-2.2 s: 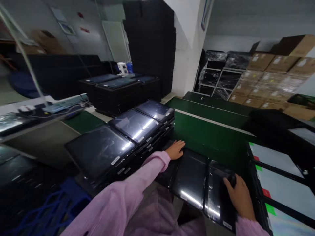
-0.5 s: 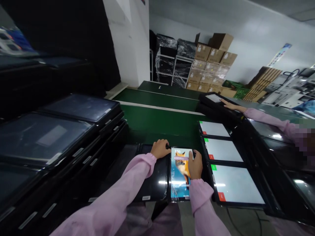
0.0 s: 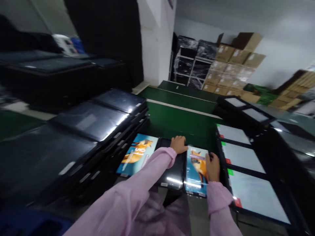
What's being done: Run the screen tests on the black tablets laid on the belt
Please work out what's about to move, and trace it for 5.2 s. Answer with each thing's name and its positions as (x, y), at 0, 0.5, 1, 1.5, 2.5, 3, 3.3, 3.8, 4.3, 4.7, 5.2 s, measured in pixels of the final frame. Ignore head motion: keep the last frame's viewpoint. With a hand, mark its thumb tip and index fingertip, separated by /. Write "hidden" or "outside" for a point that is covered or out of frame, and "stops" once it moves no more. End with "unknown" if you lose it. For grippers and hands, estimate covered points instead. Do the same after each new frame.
left hand: (186, 148)/(186, 143) (131, 172)/(130, 160) (133, 169)/(124, 157) (159, 177)/(156, 160) (118, 166)/(118, 160) (124, 157)/(125, 153) (130, 159)/(127, 151) (131, 159)/(127, 151) (131, 159)/(127, 151) (130, 158)/(127, 151) (127, 156)/(127, 151)
right hand: (206, 154)/(209, 153) (207, 190)/(214, 180) (211, 170)/(212, 168) (214, 173)/(212, 170) (214, 178)/(215, 176) (190, 186)/(193, 174) (171, 191)/(169, 179) (170, 180)/(169, 171) (171, 177)/(170, 171) (175, 171)/(173, 164) (175, 154)/(174, 152)

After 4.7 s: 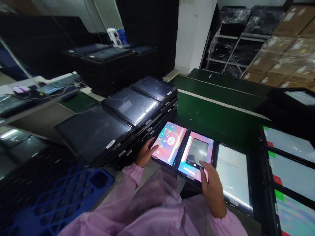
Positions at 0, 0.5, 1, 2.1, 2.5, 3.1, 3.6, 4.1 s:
left hand: (158, 145)/(155, 137) (155, 142)/(155, 137) (158, 145)/(155, 136) (162, 155)/(165, 146) (164, 158)/(168, 150) (182, 188)/(188, 183) (181, 186)/(188, 180) (212, 202)/(212, 203)
right hand: (202, 171)/(200, 162) (204, 153)/(203, 150) (199, 160)/(196, 154) (202, 170)/(201, 161) (203, 172)/(202, 163) (244, 201)/(253, 196) (249, 199)/(253, 194) (245, 173)/(246, 169)

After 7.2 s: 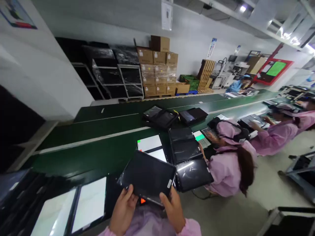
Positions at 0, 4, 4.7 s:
left hand: (133, 185)/(131, 184) outside outside
right hand: (160, 194)/(159, 183) (106, 202)/(115, 186) (106, 203)/(116, 187)

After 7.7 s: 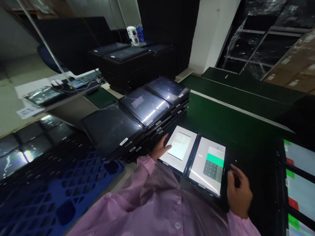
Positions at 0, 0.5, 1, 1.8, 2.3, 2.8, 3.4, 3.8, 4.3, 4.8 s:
left hand: (173, 146)/(169, 133) (164, 152)/(163, 141) (160, 155)/(163, 144) (196, 161)/(203, 156) (213, 168)/(222, 164) (192, 165)/(201, 158) (190, 167)/(199, 161) (191, 167)/(198, 160) (194, 167)/(203, 161) (166, 148)/(168, 140)
right hand: (230, 173)/(233, 167) (236, 169)/(237, 168) (235, 169)/(236, 168) (233, 168)/(233, 165) (222, 169)/(221, 162) (219, 173)/(220, 165) (218, 168)/(218, 160) (210, 173)/(210, 164) (219, 169)/(220, 161) (217, 168)/(218, 161)

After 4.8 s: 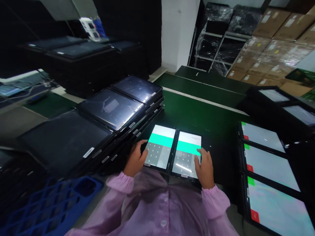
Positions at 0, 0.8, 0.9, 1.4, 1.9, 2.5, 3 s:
left hand: (146, 149)/(147, 141) (156, 149)/(159, 140) (162, 149)/(167, 141) (165, 148)/(170, 143) (161, 149)/(166, 142) (155, 153)/(160, 145) (167, 151)/(171, 143)
right hand: (196, 156)/(196, 149) (209, 151)/(210, 148) stops

